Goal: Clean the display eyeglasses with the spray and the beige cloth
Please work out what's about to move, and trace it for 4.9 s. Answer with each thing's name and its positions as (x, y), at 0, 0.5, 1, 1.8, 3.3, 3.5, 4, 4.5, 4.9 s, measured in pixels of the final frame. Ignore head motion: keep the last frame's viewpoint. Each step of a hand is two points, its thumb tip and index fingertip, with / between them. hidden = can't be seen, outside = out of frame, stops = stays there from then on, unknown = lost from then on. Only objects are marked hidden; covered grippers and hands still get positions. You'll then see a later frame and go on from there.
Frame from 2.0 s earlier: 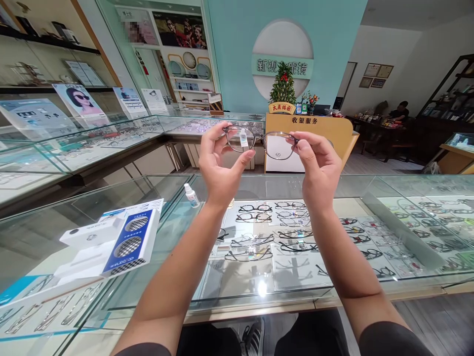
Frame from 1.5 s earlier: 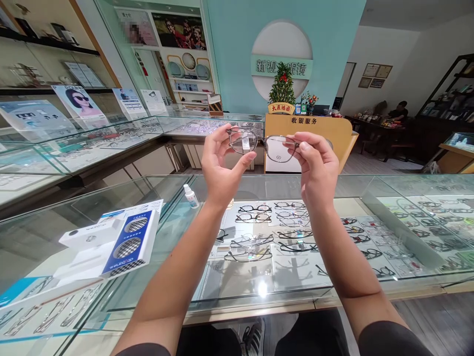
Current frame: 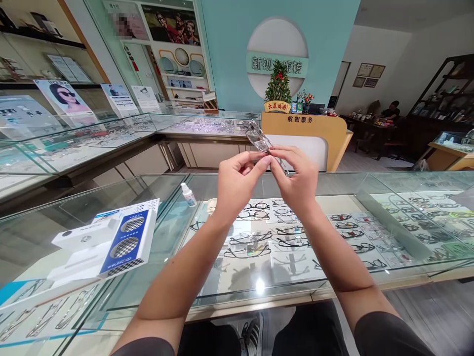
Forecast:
thin metal-rimmed eyeglasses: (261, 141) (266, 170) (255, 214) (254, 226) stops
dark brown-rimmed eyeglasses: (252, 215) (252, 215) (252, 215) (252, 215) (267, 184) (273, 178) (279, 181) stops
left hand: (273, 158)/(268, 158) (266, 174)/(261, 181) (253, 212)/(253, 214) (251, 229)/(253, 225) (263, 188)/(261, 190) (275, 179)/(270, 182) (281, 182)/(275, 184) stops
right hand: (269, 158)/(262, 156) (279, 178)/(278, 184) (292, 180)/(303, 194) (288, 183)/(299, 195) (285, 190)/(293, 187) (281, 190)/(292, 188) (280, 190)/(294, 188) (279, 187)/(294, 189) (281, 185)/(294, 189)

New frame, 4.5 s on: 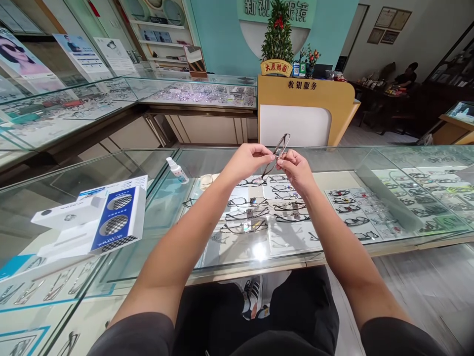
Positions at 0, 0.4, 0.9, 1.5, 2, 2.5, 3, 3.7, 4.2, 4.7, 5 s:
dark brown-rimmed eyeglasses: (277, 155) (277, 155) (273, 153) (264, 151) (271, 153) (268, 140) (262, 133) (273, 141) (290, 149) stops
left hand: (280, 158)/(273, 161) (279, 157)/(273, 160) (271, 155)/(265, 158) (256, 156)/(249, 158) (269, 161)/(264, 163) (262, 142)/(259, 145) (255, 138)/(254, 140) (270, 149)/(268, 150) (243, 142)/(244, 133) (191, 172)/(179, 167) (187, 167)/(181, 165)
right hand: (276, 161)/(293, 164) (278, 159)/(293, 164) (278, 160)/(296, 162) (286, 156)/(300, 160) (273, 157)/(279, 160) (278, 160)/(279, 157) (287, 151)/(292, 159) (277, 158)/(277, 150) (277, 158)/(272, 152) (282, 155)/(273, 155) (287, 154)/(278, 153)

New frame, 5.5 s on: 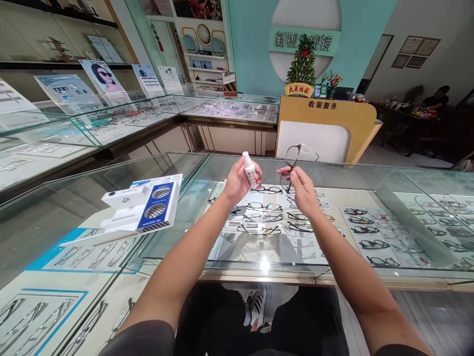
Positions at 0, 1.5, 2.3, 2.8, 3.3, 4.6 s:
small spray bottle: (250, 171) (262, 181) (235, 164) (200, 167) (204, 172) (206, 173)
left hand: (246, 155)/(255, 172) (264, 167)/(261, 190) (238, 153)/(238, 171) (210, 178)/(201, 168) (212, 178)/(202, 168) (224, 167)/(223, 168)

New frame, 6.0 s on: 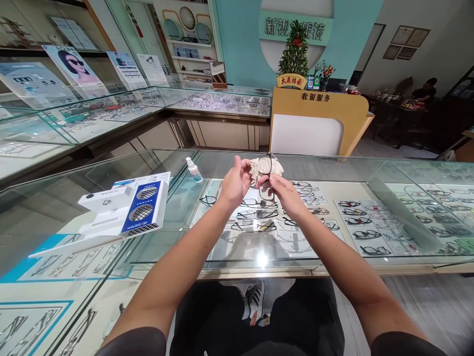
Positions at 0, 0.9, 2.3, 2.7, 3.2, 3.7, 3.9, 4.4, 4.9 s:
dark brown-rimmed eyeglasses: (266, 178) (264, 180) (261, 183) (265, 181) (265, 182) (262, 183) (265, 181) (260, 183) (283, 164)
left hand: (246, 150)/(253, 167) (263, 166)/(260, 173) (257, 160)/(259, 175) (267, 178)/(262, 171) (256, 164)/(259, 171) (258, 163)/(258, 172) (257, 164)/(257, 174) (257, 158)/(259, 168) (256, 158)/(264, 162)
right hand: (268, 176)/(260, 186) (265, 180)/(258, 191) (259, 185)/(252, 196) (265, 180)/(259, 191) (265, 181)/(259, 190) (257, 188)/(255, 192) (265, 181)/(261, 188) (256, 187)/(255, 191) (285, 164)/(277, 170)

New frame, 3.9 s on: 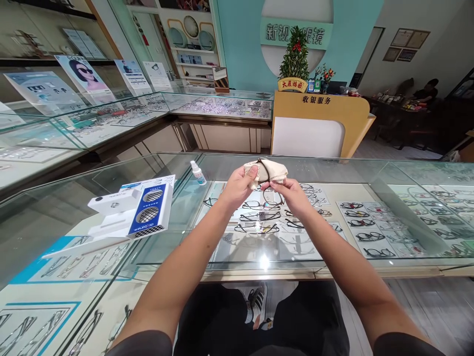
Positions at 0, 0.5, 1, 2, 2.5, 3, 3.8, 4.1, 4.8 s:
dark brown-rimmed eyeglasses: (268, 183) (263, 185) (285, 166) (276, 172) (276, 171) (279, 170) (279, 171) (280, 171) (287, 166)
beige cleaning cloth: (266, 172) (265, 176) (266, 171) (269, 185) (270, 185) (273, 186) (272, 185) (273, 186) (246, 172)
left hand: (260, 166)/(260, 176) (260, 161)/(262, 170) (259, 161)/(267, 164) (279, 182)/(277, 182) (281, 185)/(277, 175) (274, 177)/(278, 182) (272, 175)/(279, 178) (281, 183)/(280, 176) (244, 161)/(244, 164)
right hand: (268, 183)/(263, 190) (259, 189)/(258, 193) (288, 166)/(280, 172) (277, 175)/(268, 178) (278, 174)/(268, 178) (281, 173)/(272, 177) (279, 175)/(271, 176) (278, 174)/(271, 177) (291, 167)/(286, 173)

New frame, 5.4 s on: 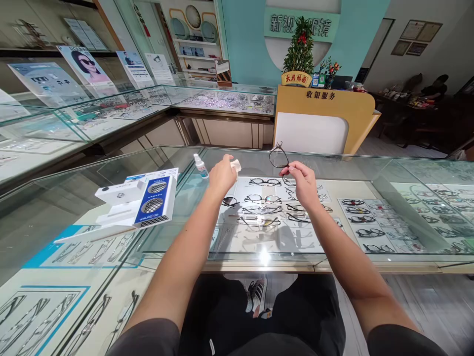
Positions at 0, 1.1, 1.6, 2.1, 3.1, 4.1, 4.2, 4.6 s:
dark brown-rimmed eyeglasses: (283, 167) (278, 176) (275, 94) (282, 102) stops
left hand: (232, 170)/(233, 159) (278, 183)/(268, 159) (266, 115)/(233, 79) (276, 116)/(241, 91) (269, 113)/(244, 93) (269, 113)/(245, 93) (271, 113)/(246, 93) (273, 116)/(248, 98)
right hand: (289, 166)/(283, 175) (287, 175)/(284, 185) (293, 129)/(314, 86) (291, 118)/(318, 94) (292, 120)/(312, 97) (296, 118)/(312, 96) stops

